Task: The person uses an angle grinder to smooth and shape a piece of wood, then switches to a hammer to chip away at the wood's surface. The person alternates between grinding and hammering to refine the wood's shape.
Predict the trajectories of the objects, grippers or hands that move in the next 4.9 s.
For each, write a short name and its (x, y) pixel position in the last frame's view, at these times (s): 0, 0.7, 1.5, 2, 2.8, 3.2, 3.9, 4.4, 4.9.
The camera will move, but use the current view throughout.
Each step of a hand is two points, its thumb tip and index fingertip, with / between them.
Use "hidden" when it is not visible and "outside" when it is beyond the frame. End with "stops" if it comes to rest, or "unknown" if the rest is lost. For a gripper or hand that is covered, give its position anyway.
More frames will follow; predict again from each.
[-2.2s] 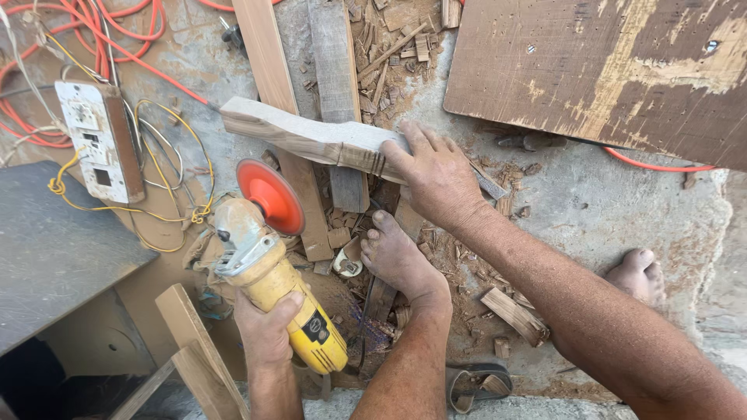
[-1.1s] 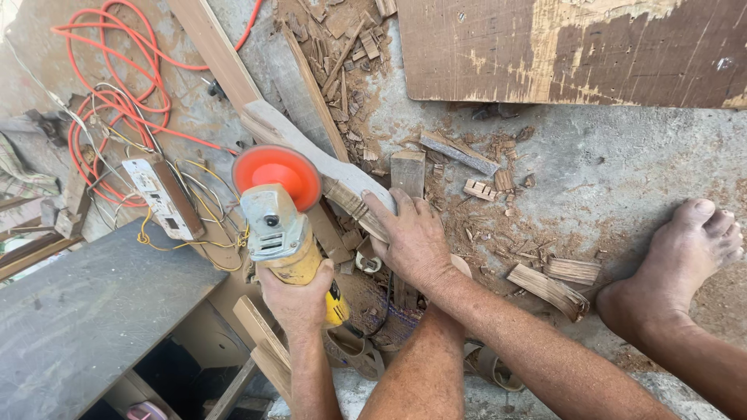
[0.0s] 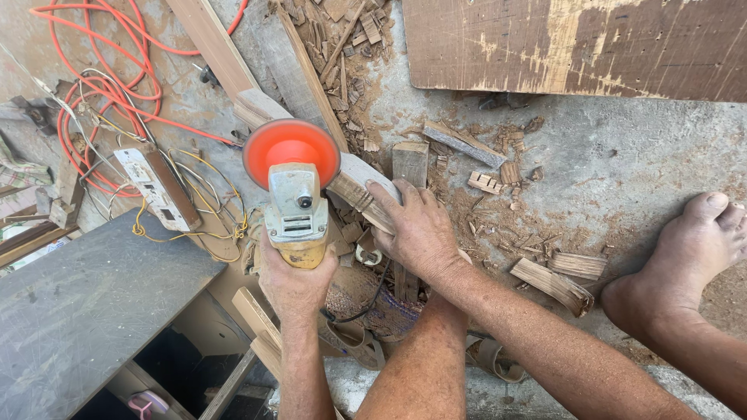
yellow angle grinder with orange disc: (298, 228) (282, 228) (286, 222) (276, 217) (279, 214) (286, 218) (291, 223) (299, 221) (294, 233)
left hand: (330, 247)/(265, 221) (321, 255)/(271, 231) (320, 254)/(276, 229) (314, 246)/(272, 221) (314, 244)/(271, 214) (319, 249)/(277, 220) (326, 251)/(273, 217) (333, 248)/(268, 215) (329, 258)/(265, 229)

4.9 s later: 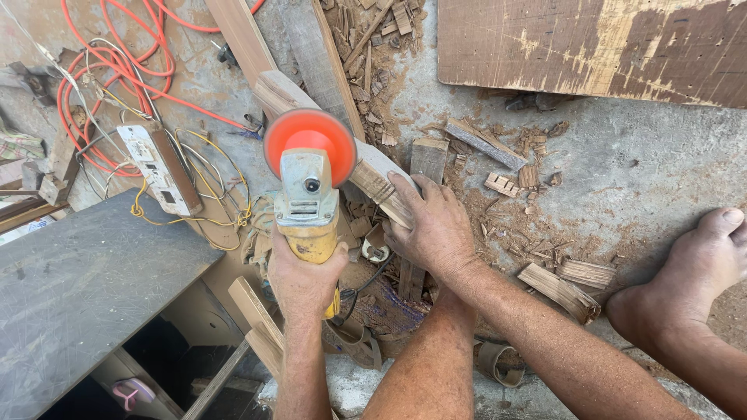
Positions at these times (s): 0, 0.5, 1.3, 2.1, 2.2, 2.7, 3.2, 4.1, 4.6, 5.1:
yellow angle grinder with orange disc: (308, 219) (302, 215) (305, 212) (309, 215) (313, 210) (315, 211) (307, 215) (300, 217) (289, 213) (312, 212)
curved carved wooden piece: (366, 169) (361, 165) (362, 163) (367, 165) (371, 167) (370, 167) (362, 161) (358, 161) (352, 158) (369, 167)
left hand: (343, 247)/(278, 214) (339, 241)/(272, 211) (339, 239)/(272, 209) (344, 240)/(283, 209) (345, 236)/(287, 202) (347, 235)/(282, 200) (343, 236)/(278, 204) (339, 240)/(280, 210) (330, 236)/(278, 210) (343, 237)/(277, 201)

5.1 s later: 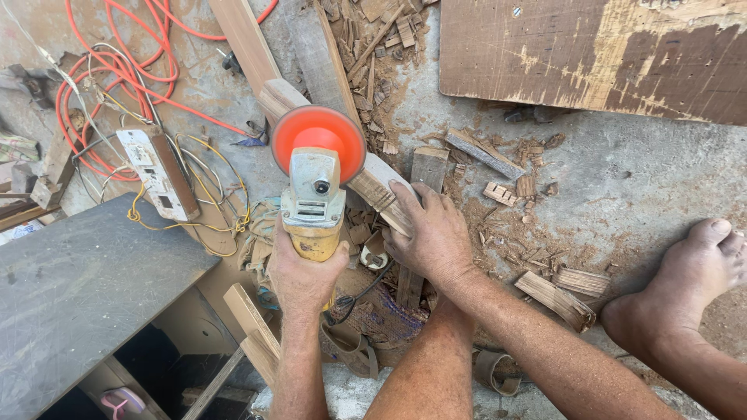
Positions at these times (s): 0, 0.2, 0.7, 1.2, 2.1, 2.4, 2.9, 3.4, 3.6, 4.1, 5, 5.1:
yellow angle grinder with orange disc: (314, 219) (318, 217) (310, 222) (293, 234) (320, 226) (324, 223) (321, 225) (324, 226) (323, 225) (318, 229) stops
left hand: (344, 244)/(280, 207) (344, 243)/(286, 205) (342, 245)/(278, 210) (334, 256)/(277, 229) (351, 250)/(288, 213) (353, 245)/(290, 211) (353, 246)/(289, 212) (354, 247)/(292, 213) (354, 245)/(293, 212) (350, 252)/(286, 220) stops

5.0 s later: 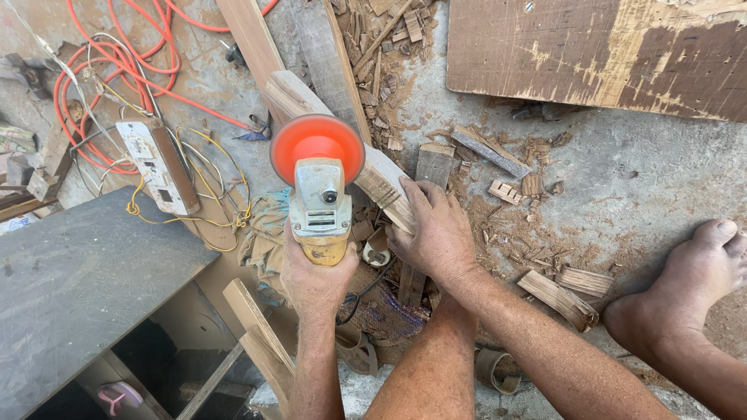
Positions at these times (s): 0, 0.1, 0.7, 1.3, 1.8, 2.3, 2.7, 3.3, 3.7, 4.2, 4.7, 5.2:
yellow angle grinder with orange disc: (320, 225) (320, 227) (319, 225) (304, 218) (318, 215) (321, 217) (307, 212) (303, 217) (312, 222) (314, 225) (299, 216) (269, 198)
curved carved wooden piece: (372, 171) (373, 173) (373, 172) (362, 162) (378, 172) (379, 171) (368, 162) (363, 159) (371, 168) (376, 170) (365, 161) (351, 155)
left hand: (353, 248)/(289, 215) (352, 248)/(288, 217) (351, 247)/(286, 215) (344, 238)/(287, 209) (351, 241)/(291, 206) (355, 240)/(292, 206) (343, 236)/(282, 207) (342, 242)/(286, 215) (345, 243)/(285, 211) (347, 249)/(295, 214) (335, 240)/(293, 212) (304, 216)/(265, 193)

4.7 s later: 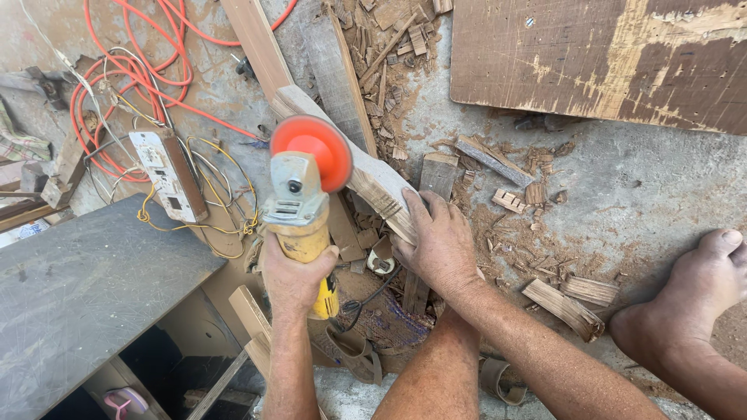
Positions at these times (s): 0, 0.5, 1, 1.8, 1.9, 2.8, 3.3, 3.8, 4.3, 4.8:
yellow angle grinder with orange disc: (300, 224) (271, 206) (293, 262) (312, 252) (316, 256) (327, 327) (336, 329) (343, 327) (341, 330) (335, 318)
curved carved wooden piece: (365, 173) (352, 166) (353, 167) (361, 169) (360, 167) (347, 199) (354, 196) (350, 196) (360, 171) (407, 118)
left hand: (335, 248)/(295, 220) (305, 224)/(268, 202) (315, 273)/(291, 244) (329, 274)/(313, 234) (336, 282)/(321, 241) (338, 351)/(337, 308) (340, 349)/(347, 308) (345, 351)/(359, 311) (343, 351)/(359, 310) (339, 338)/(348, 295)
right hand: (395, 245)/(411, 192) (395, 246)/(413, 190) (390, 246)/(406, 190) (395, 249)/(412, 194) (395, 250)/(413, 193) (398, 261)/(386, 213) (380, 221)/(378, 169) (365, 224)/(351, 168) (357, 181)/(368, 144) (402, 123)/(428, 115)

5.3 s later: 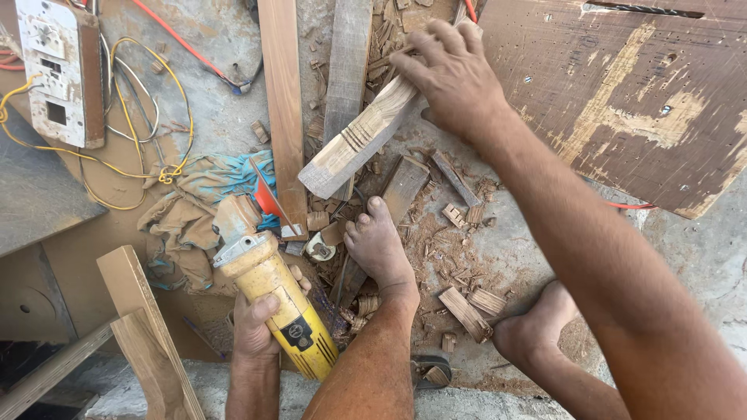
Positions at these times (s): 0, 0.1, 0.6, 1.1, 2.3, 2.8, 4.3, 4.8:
yellow angle grinder with orange disc: (264, 278) (262, 281) (236, 247) (250, 213) (297, 190) (315, 181) (302, 187) (320, 177)
curved carved wooden piece: (385, 114) (385, 116) (371, 132) (371, 132) (373, 143) (382, 152) (370, 144) (380, 150)
left hand: (273, 301)/(279, 254) (272, 303)/(277, 252) (251, 265)/(255, 227) (282, 238)/(256, 205) (323, 223)/(270, 176) (338, 217)/(287, 165) (330, 222)/(272, 174) (343, 215)/(292, 162)
right hand: (426, 101)/(400, 56) (409, 110)/(390, 75) (402, 158)/(431, 125) (400, 177)/(423, 142) (410, 189)/(417, 151) (407, 188)/(413, 149) (405, 189)/(415, 157) (403, 189)/(414, 156)

